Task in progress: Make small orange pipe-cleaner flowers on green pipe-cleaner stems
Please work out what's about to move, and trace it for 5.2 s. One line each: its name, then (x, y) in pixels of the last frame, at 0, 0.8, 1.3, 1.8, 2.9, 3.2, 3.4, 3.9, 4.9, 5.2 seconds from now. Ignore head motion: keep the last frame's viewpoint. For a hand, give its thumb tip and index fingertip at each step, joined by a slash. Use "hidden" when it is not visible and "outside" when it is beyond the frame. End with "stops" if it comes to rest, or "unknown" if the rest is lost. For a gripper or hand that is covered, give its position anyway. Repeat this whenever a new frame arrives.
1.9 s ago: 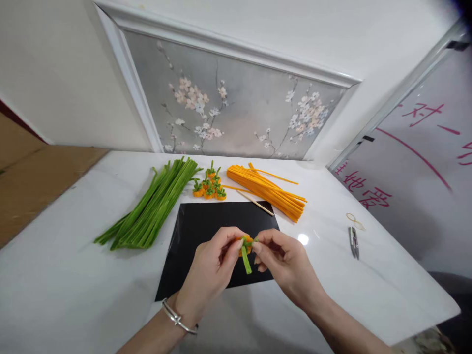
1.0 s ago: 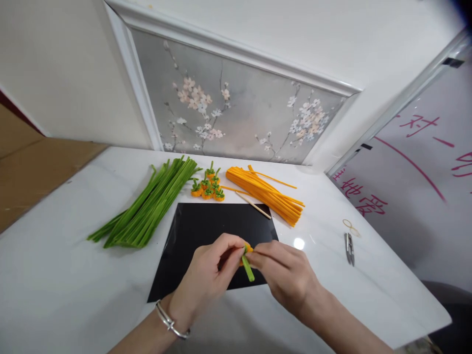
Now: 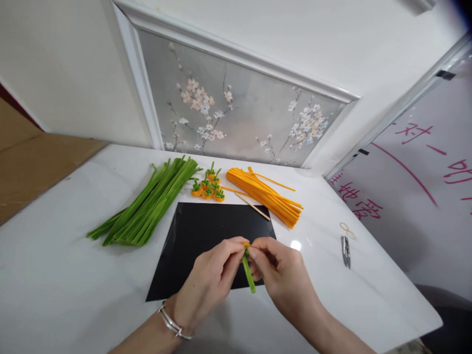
orange pipe-cleaner flower with green stem: (246, 255) (246, 261) (244, 262) (241, 268) (243, 251) (241, 244) (243, 245) (244, 244) (245, 250) (245, 254)
left hand: (238, 254)/(247, 251) (245, 250)/(247, 256) (243, 251)/(244, 258) (250, 254)/(242, 265) (237, 247)/(242, 245) (235, 244)/(236, 242) (235, 246)/(244, 234) (237, 244)/(242, 239) (243, 252)/(248, 245) (245, 253)/(243, 257)
right hand: (251, 250)/(247, 259) (256, 250)/(249, 258) (253, 252)/(249, 259) (255, 276)/(248, 274) (254, 254)/(246, 258) (258, 244)/(252, 246) (252, 252)/(247, 253) (252, 247)/(249, 251) (255, 247)/(250, 252) (252, 253)/(249, 258)

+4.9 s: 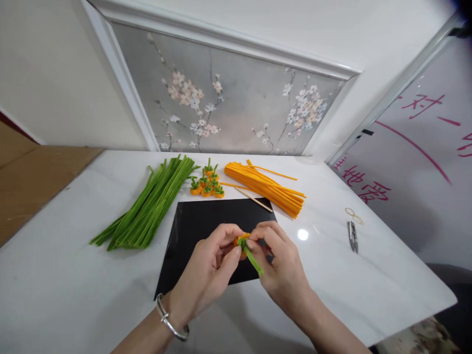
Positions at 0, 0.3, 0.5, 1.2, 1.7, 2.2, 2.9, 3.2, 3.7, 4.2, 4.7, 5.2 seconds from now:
left hand: (242, 247)/(247, 240) (244, 249)/(243, 252) (244, 243)/(239, 252) (242, 247)/(250, 235) (243, 255)/(257, 248) (242, 257)/(256, 249) (251, 254)/(252, 226) (246, 255)/(249, 229) (242, 257)/(242, 263) (246, 256)/(252, 253) (251, 249)/(248, 238) (249, 247)/(241, 247)
right hand: (254, 242)/(249, 247) (252, 248)/(249, 253) (252, 247)/(250, 251) (255, 241)/(254, 246) (258, 248)/(256, 257) (259, 244)/(255, 251) (255, 252)/(253, 261) (253, 247)/(247, 257) (256, 248)/(242, 254) (256, 245)/(245, 241) (260, 247)/(249, 249) (257, 250)/(252, 252)

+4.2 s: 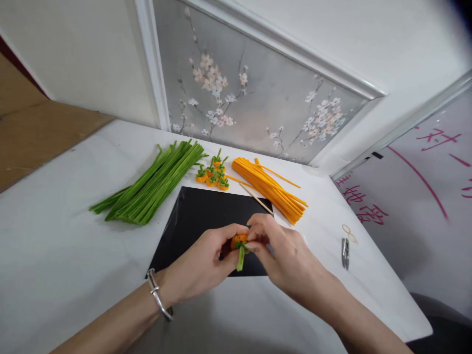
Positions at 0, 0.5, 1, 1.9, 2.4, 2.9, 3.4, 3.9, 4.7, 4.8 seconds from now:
orange pipe-cleaner flower with green stem: (240, 245) (251, 238) (247, 245) (250, 239) (252, 242) (253, 242) (249, 246) (248, 238) (256, 216) (255, 210)
left hand: (248, 250)/(253, 248) (256, 243)/(254, 232) (252, 241)/(244, 240) (252, 240)/(254, 235) (255, 241)/(257, 243) (263, 251)/(257, 237) (260, 252)/(257, 242) (255, 250)/(254, 222) (236, 218)/(237, 204) (238, 218)/(241, 209)
right hand: (259, 241)/(250, 235) (263, 244)/(252, 244) (259, 246)/(254, 247) (269, 250)/(254, 248) (265, 251)/(249, 250) (265, 244)/(261, 245) (256, 243)/(262, 233) (267, 245)/(262, 243) (253, 231)/(251, 228) (252, 231)/(252, 222)

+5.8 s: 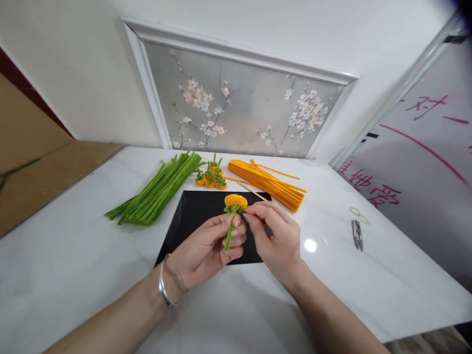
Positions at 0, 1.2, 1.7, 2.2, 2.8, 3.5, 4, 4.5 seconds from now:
orange pipe-cleaner flower with green stem: (235, 207) (241, 214) (239, 213) (237, 212) (241, 218) (236, 218) (238, 218) (238, 222)
left hand: (242, 218)/(237, 233) (243, 219)/(242, 208) (243, 217)/(237, 211) (240, 216)/(241, 205) (243, 219)/(249, 211) (239, 216)/(239, 218) (239, 212)/(240, 212) (239, 216)/(246, 216)
right hand: (252, 214)/(244, 217) (253, 219)/(243, 217) (248, 212)/(245, 212) (246, 219)/(240, 219) (251, 218)/(244, 221) (242, 228)/(239, 222) (245, 222)/(242, 217) (246, 219)/(246, 225)

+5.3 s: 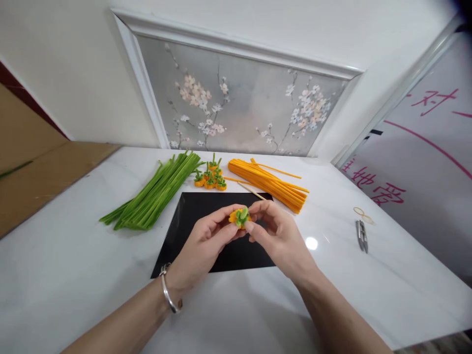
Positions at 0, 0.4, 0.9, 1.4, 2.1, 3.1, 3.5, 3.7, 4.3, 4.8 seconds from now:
orange pipe-cleaner flower with green stem: (240, 217) (241, 215) (239, 216) (240, 218) (246, 227) (241, 227) (244, 223) (246, 222) (241, 220) (243, 221)
left hand: (242, 223)/(249, 211) (241, 221)/(244, 206) (243, 223)/(242, 210) (240, 220)/(243, 208) (241, 230)/(246, 216) (237, 240)/(251, 219) (241, 234)/(255, 210) (244, 236)/(252, 209) (239, 225)/(247, 213) (237, 230)/(242, 227)
right hand: (246, 224)/(251, 214) (253, 218)/(255, 210) (251, 222)/(244, 225) (255, 220)/(255, 212) (251, 212)/(249, 217) (243, 240)/(246, 220) (243, 236)/(247, 215) (247, 229)/(249, 215) (245, 230)/(247, 215) (248, 225)/(242, 221)

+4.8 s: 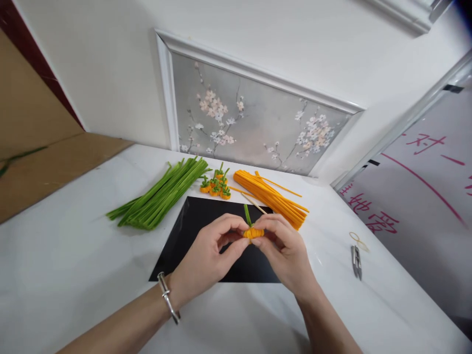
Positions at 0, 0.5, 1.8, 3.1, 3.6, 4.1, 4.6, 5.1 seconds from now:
left hand: (247, 239)/(252, 237) (247, 238)/(252, 244) (248, 239)/(251, 238) (247, 233)/(253, 225) (252, 240)/(255, 216) (249, 239)/(254, 222) (251, 244)/(263, 233) (248, 240)/(259, 225)
right hand: (256, 236)/(252, 232) (255, 239)/(251, 236) (253, 238)/(258, 229) (249, 242)/(247, 224) (253, 238)/(254, 220) (260, 235)/(261, 221) (256, 231)/(255, 234) (263, 232)/(258, 224)

